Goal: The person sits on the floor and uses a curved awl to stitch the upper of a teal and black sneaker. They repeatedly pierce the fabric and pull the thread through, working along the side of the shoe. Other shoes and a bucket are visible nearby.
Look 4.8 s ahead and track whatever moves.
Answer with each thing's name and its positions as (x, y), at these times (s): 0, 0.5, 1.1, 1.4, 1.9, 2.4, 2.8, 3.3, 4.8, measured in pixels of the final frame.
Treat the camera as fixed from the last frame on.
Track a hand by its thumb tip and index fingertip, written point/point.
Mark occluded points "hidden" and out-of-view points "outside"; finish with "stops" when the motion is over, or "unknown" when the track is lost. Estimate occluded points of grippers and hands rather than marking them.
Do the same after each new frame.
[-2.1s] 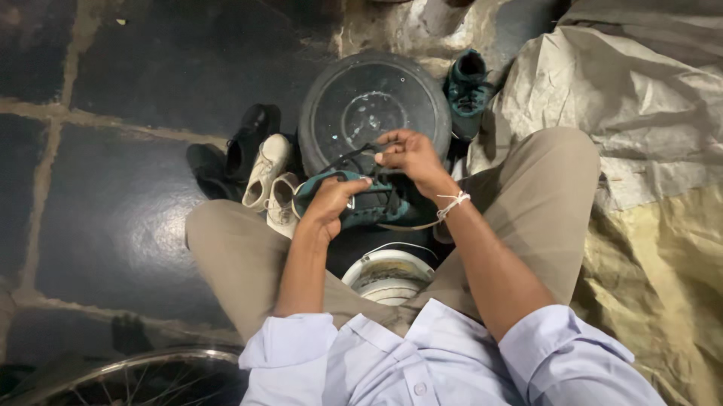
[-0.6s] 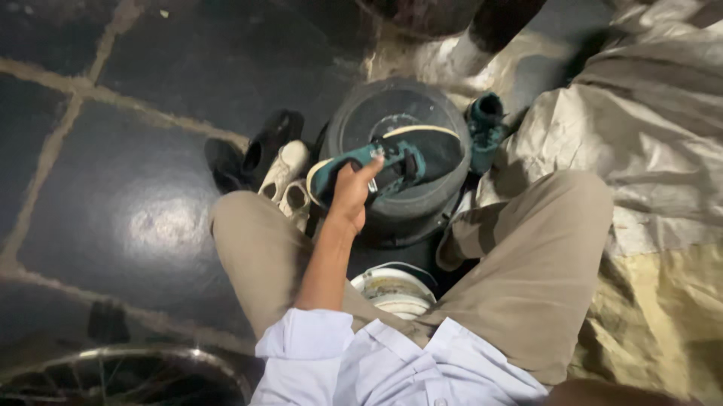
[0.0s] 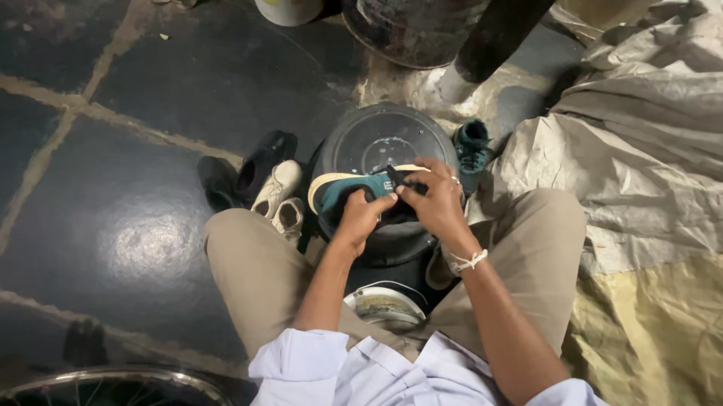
teal and black sneaker: (378, 196) (386, 208) (370, 216) (365, 214) (373, 209) (367, 210) (367, 205) stops
black shoelace: (395, 180) (433, 177) (479, 171) (481, 176) (480, 180) (438, 191) (423, 192) (393, 192) (388, 201)
left hand: (393, 197)/(392, 194) (381, 196)/(383, 198) (369, 197)/(368, 203) (365, 196)/(364, 200) (355, 190)/(345, 193) (364, 218)/(365, 206) (362, 220)/(364, 208) (358, 209)/(365, 202) (359, 211)/(364, 206)
right hand: (402, 192)/(409, 182) (487, 138)/(488, 142) (579, 138)/(570, 137) (585, 149)/(578, 146) (548, 139)/(541, 137) (453, 149)/(447, 148) (430, 163)/(428, 158) (403, 195)/(401, 188) (393, 207)/(390, 200)

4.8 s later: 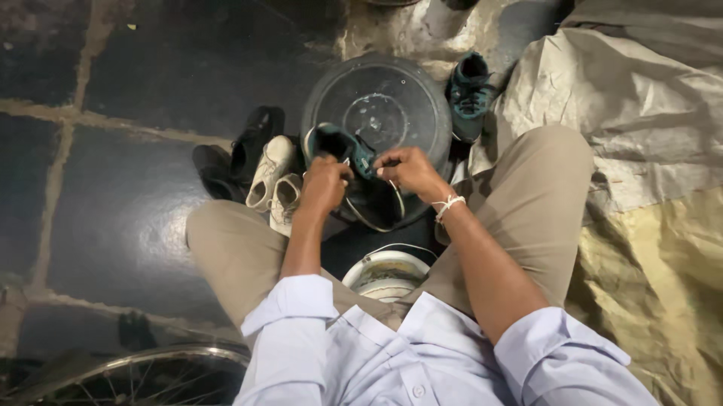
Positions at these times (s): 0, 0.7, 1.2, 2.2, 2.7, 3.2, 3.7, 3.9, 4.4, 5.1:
teal and black sneaker: (357, 175) (367, 186) (370, 186) (371, 191) (371, 190) (370, 190) (369, 184) (368, 182) (386, 144) (370, 137)
black shoelace: (373, 169) (371, 163) (371, 163) (368, 169) (369, 168) (368, 166) (368, 167) (367, 165) (373, 154) (379, 161)
left hand: (345, 184)/(350, 178) (358, 178)/(361, 167) (361, 175)/(364, 164) (358, 176)/(362, 166) (359, 175)/(363, 165) (359, 177)/(361, 166) (359, 174)/(357, 162) (361, 170)/(359, 160) (369, 161)/(361, 154) (369, 161)/(358, 152)
right hand: (379, 174)/(375, 168) (380, 169)/(376, 164) (381, 172)/(376, 173) (383, 182)/(371, 178) (379, 178)/(371, 174) (381, 176)/(370, 173) (380, 186)/(374, 160) (378, 173)/(369, 165) (384, 165)/(380, 164) (391, 160)/(394, 153)

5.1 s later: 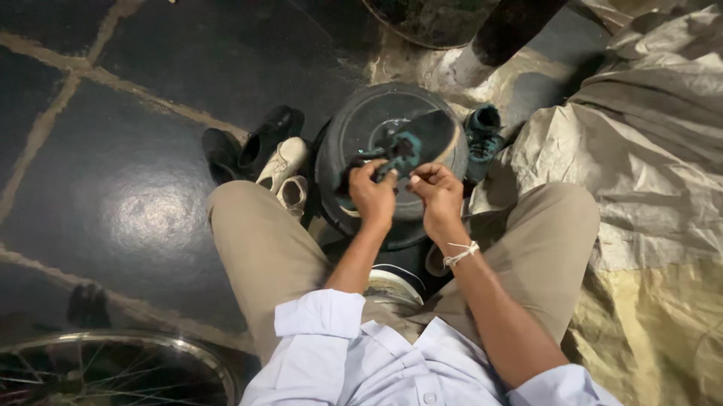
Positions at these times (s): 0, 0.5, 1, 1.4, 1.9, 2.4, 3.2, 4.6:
teal and black sneaker: (400, 153) (388, 146) (379, 146) (367, 124) (398, 144) (372, 137) (386, 149) (392, 155)
black shoelace: (403, 177) (396, 172) (382, 193) (384, 177) (399, 166) (384, 183) (394, 186) (395, 191)
left hand: (394, 175)/(385, 165) (387, 174)/(385, 167) (371, 166)/(362, 158) (367, 157)/(359, 147) (397, 171)/(390, 161) (374, 160)/(366, 149) (387, 166)/(379, 157) (394, 173)/(364, 147)
right hand: (414, 179)/(419, 173) (403, 181)/(398, 177) (396, 214)/(392, 213) (397, 195)/(398, 178) (398, 176)/(397, 176) (399, 202)/(396, 191) (397, 186)/(393, 187) (450, 157)/(448, 156)

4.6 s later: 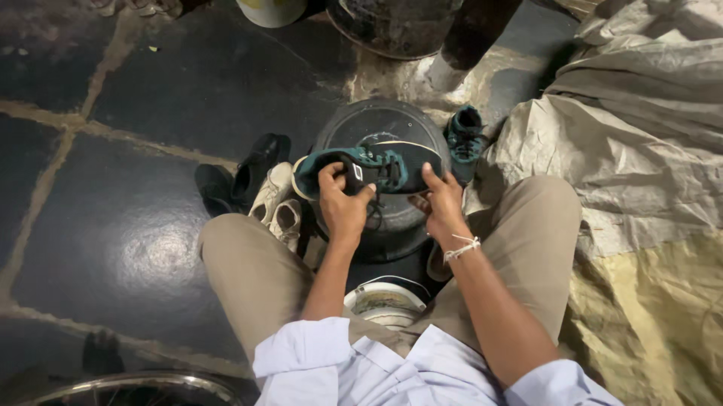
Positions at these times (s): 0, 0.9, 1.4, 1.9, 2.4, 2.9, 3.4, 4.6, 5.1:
teal and black sneaker: (371, 170) (367, 170) (365, 178) (369, 179) (367, 174) (372, 194) (380, 217) stops
black shoelace: (376, 205) (380, 203) (379, 207) (384, 197) (382, 197) (379, 181) (373, 177) (376, 178) (378, 179)
left hand: (373, 188)/(342, 166) (352, 173)/(353, 172) (348, 174)/(351, 174) (362, 181)/(359, 177) (373, 192)/(358, 177) (381, 207)/(373, 186) (380, 221)/(379, 203) (381, 202)/(377, 204) (385, 203)/(382, 205)
right hand: (427, 166)/(426, 165) (385, 191)/(384, 198) (378, 204)/(381, 213) (395, 183)/(391, 200) (396, 182)/(394, 193) (411, 176)/(407, 162) (385, 200)/(381, 195) (391, 197)/(386, 183) (390, 185)/(397, 169)

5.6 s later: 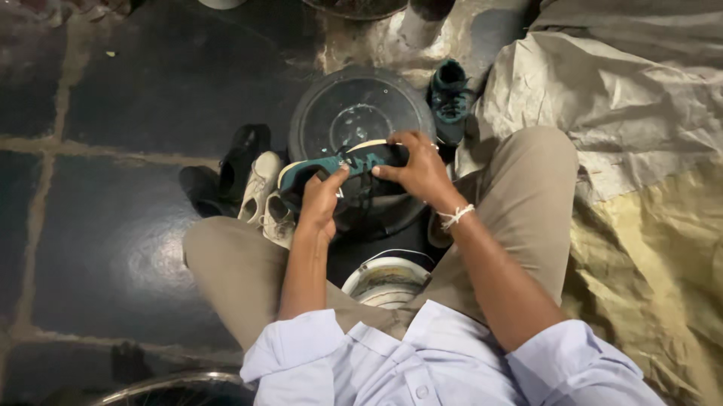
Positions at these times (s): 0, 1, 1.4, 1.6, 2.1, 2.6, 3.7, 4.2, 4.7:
teal and black sneaker: (355, 176) (346, 155) (344, 160) (346, 159) (341, 162) (329, 169) (337, 181) (341, 176) (345, 183)
black shoelace: (364, 176) (360, 184) (356, 185) (355, 184) (352, 189) (365, 172) (419, 149) (379, 178) (369, 182)
left hand: (344, 168)/(350, 166) (346, 169)/(336, 160) (350, 177)/(336, 162) (348, 175)/(333, 161) (340, 173)/(324, 162) (336, 185)/(321, 166) (329, 184)/(315, 182) (327, 185)/(317, 169) (329, 187)/(324, 175)
right hand: (377, 173)/(392, 142) (361, 176)/(365, 182) (360, 181)/(357, 185) (360, 182)/(357, 188) (355, 193)/(352, 197) (391, 162)/(388, 156) (463, 100)/(461, 100) (390, 140)/(389, 146) (371, 167)/(371, 175)

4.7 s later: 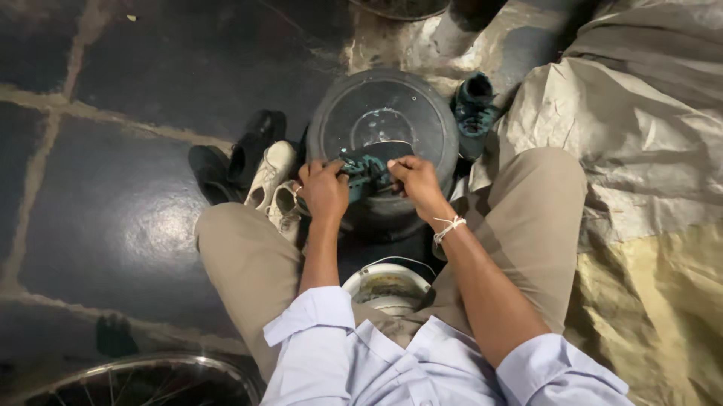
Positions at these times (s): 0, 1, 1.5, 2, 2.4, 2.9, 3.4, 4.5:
teal and black sneaker: (361, 176) (365, 171) (372, 172) (372, 173) (372, 173) (373, 174) (373, 174) (375, 164)
black shoelace: (386, 178) (365, 173) (372, 171) (378, 164) (378, 164) (377, 165) (376, 166) (379, 156)
left hand: (345, 179)/(342, 166) (345, 169)/(348, 164) (354, 167)/(350, 165) (356, 170)/(350, 166) (357, 172)/(350, 167) (359, 169)/(360, 164) (360, 171)/(358, 170) (344, 168)/(349, 168)
right hand: (390, 164)/(389, 171) (372, 182)/(371, 177) (376, 174)/(377, 170) (374, 173)/(375, 168) (374, 175)/(374, 169) (376, 176)/(377, 171) (376, 178)/(379, 168) (409, 191)/(420, 168)

